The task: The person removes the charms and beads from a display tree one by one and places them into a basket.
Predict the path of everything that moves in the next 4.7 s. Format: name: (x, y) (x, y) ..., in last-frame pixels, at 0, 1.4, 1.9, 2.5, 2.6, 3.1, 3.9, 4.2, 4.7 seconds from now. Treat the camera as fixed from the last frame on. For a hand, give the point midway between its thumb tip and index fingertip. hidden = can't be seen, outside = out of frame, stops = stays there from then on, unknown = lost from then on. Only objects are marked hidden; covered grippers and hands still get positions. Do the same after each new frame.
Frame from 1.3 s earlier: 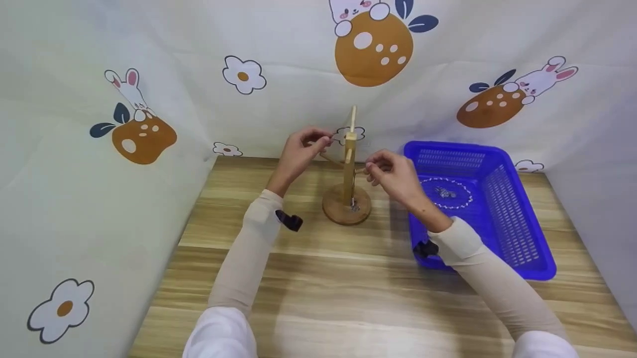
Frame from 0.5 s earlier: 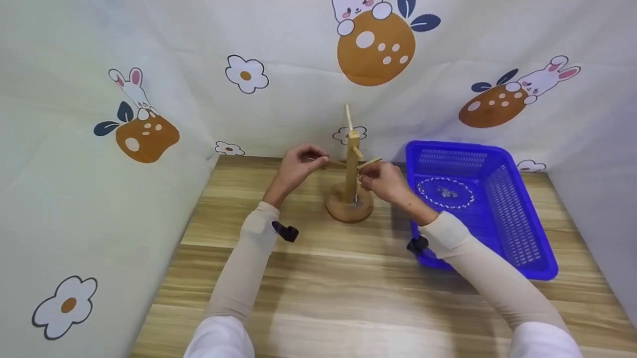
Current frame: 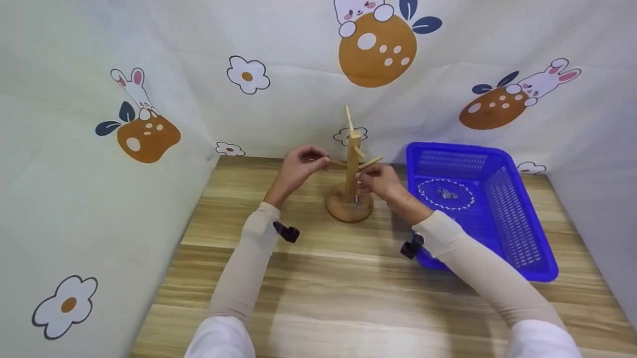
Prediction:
silver chain with bar pendant: (357, 188) (359, 187) (363, 183) (369, 182) (372, 180) (375, 177) (389, 170) (398, 165) (412, 157)
right hand: (354, 178) (357, 176) (364, 170) (372, 164) (372, 164) (378, 159) (392, 147) (399, 141) (415, 131)

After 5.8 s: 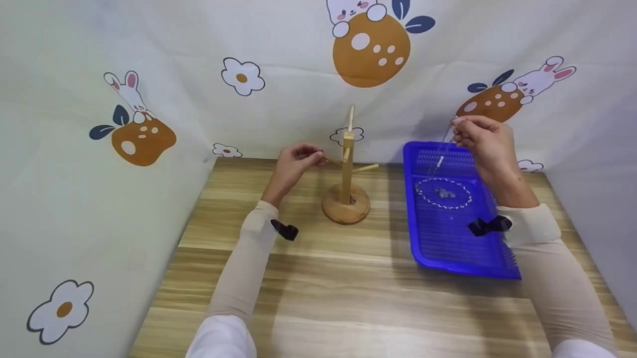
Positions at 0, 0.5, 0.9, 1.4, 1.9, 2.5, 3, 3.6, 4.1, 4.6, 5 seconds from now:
silver chain with bar pendant: (440, 155) (447, 161) (447, 169) (443, 179) (440, 191) (431, 205) (430, 213) stops
right hand: (449, 123) (454, 130) (452, 142) (448, 158) (442, 172) (437, 190) (433, 204) (431, 213) (430, 214) (419, 192) (389, 163)

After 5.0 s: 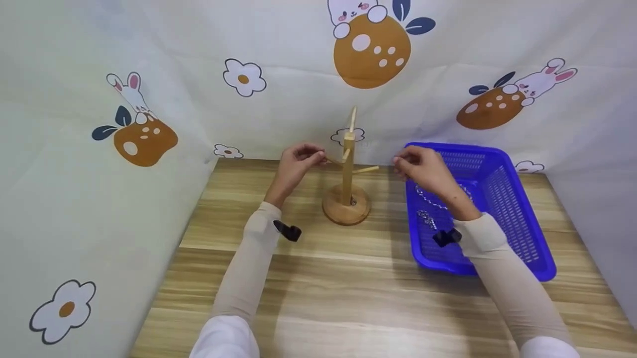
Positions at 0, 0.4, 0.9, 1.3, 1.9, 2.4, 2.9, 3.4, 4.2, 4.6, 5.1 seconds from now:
long silver chain with ornate charm: (353, 195) (353, 195) (353, 195) (353, 195) (353, 195) (353, 195) (353, 195) (353, 195) (358, 188) (359, 188) (365, 187)
left hand: (320, 155) (320, 156) (320, 156) (324, 152) (343, 146) (351, 147) (345, 143) (324, 136) (323, 143) stops
right hand: (390, 165) (372, 166) (372, 171) (372, 180) (360, 196) (349, 200) (353, 187) (364, 161) (359, 160) (362, 160) (371, 156)

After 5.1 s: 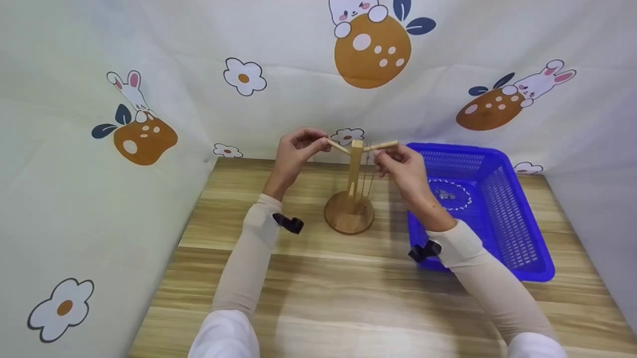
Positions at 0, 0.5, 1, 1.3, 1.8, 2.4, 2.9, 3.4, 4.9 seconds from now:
long silver chain with ornate charm: (366, 184) (382, 181) (395, 170) (398, 164) (419, 157) (441, 158) (458, 162) (472, 175) (461, 201)
right hand: (371, 156) (393, 146) (407, 134) (414, 124) (437, 110) (467, 106) (484, 114) (499, 122) (475, 175)

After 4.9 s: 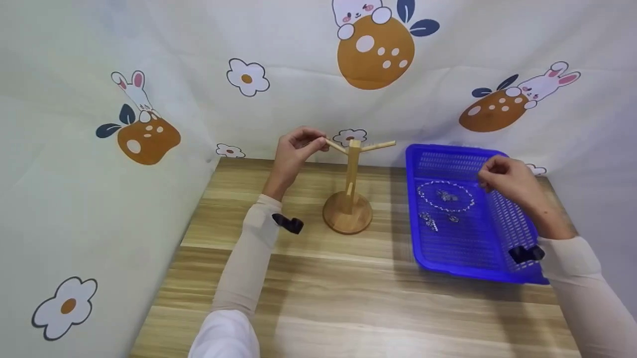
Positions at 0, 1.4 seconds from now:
long silver chain with ornate charm: (464, 204) (454, 217)
right hand: (478, 177) (456, 215)

